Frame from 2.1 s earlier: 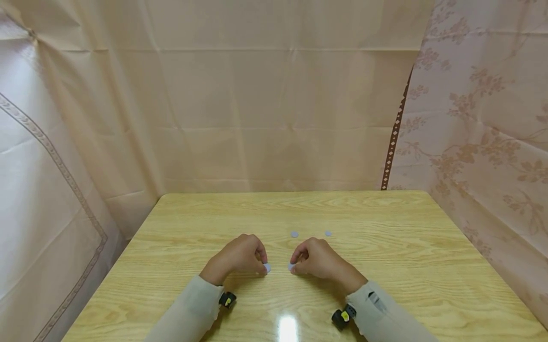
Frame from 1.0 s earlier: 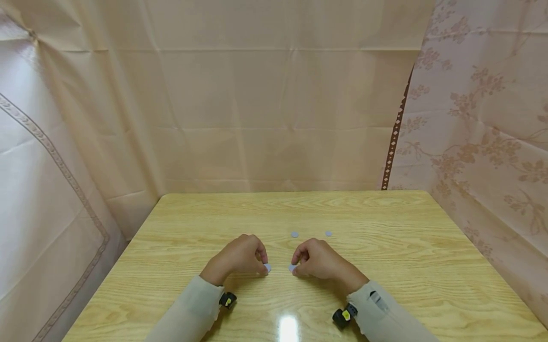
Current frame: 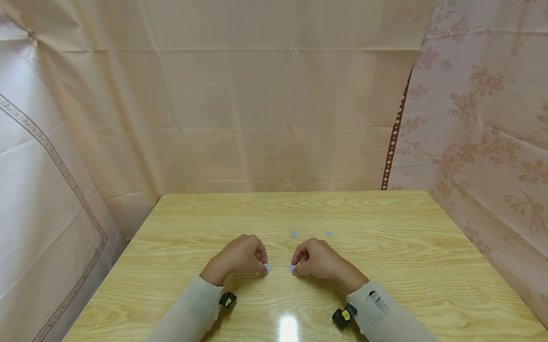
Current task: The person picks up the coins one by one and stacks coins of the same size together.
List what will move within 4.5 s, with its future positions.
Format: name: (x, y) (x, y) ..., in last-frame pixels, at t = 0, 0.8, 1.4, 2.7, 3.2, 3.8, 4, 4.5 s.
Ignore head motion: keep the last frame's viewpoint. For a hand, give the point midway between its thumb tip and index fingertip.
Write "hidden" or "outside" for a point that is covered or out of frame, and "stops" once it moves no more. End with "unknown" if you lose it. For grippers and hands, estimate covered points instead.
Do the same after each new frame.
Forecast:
left hand: (266, 271) (268, 269) (276, 249) (298, 235) (298, 236) (298, 237) stops

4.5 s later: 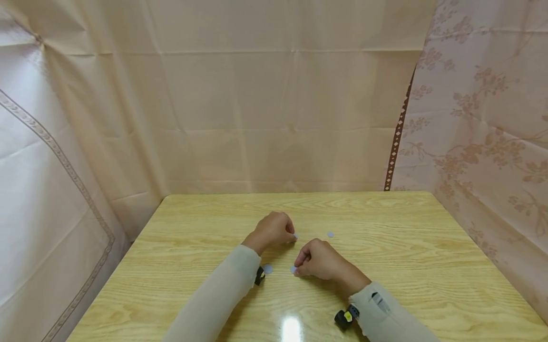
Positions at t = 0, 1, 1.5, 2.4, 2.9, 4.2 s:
silver coin: (294, 236) (292, 238) (293, 241) (295, 251) (293, 259) (292, 265)
left hand: (295, 238) (293, 240) (292, 244) (294, 254) (292, 261) (291, 267)

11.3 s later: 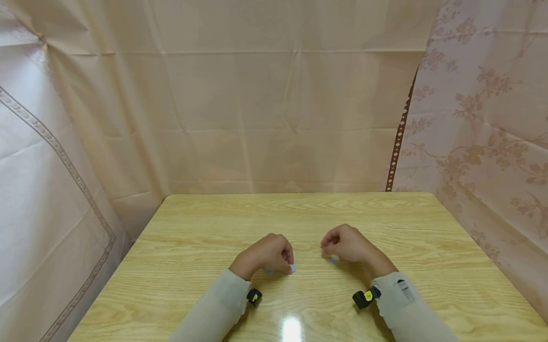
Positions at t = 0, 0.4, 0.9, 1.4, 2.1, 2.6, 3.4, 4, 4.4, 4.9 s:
small silver coin: (333, 259) (333, 259) (333, 261) (331, 258) (326, 263) (326, 268) (321, 273) stops
left hand: (292, 269) (292, 269) (292, 269) (292, 268) (292, 269) (291, 269) (294, 272) (295, 273) (298, 269) (311, 251)
right hand: (323, 249) (327, 253) (332, 257) (331, 257) (327, 263) (327, 269) (323, 274) stops

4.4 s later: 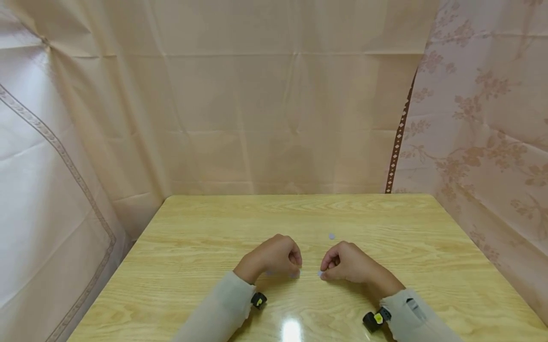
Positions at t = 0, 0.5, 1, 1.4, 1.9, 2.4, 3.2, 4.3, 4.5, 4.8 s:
left hand: (298, 270) (310, 252) (321, 246) (332, 241) (340, 241) (338, 237) (333, 241) (329, 241) (328, 242) (325, 245)

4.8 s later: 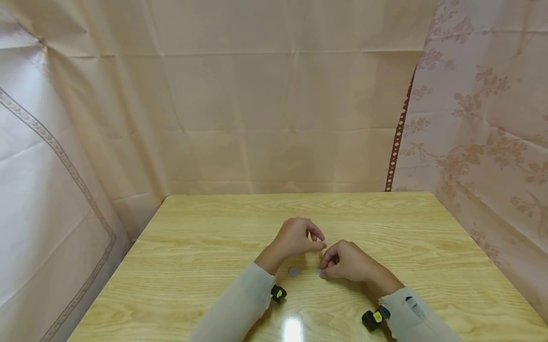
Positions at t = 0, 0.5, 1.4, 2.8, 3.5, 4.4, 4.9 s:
small silver coin: (324, 243) (321, 255) (319, 270) stops
left hand: (324, 244) (320, 257) (318, 272) stops

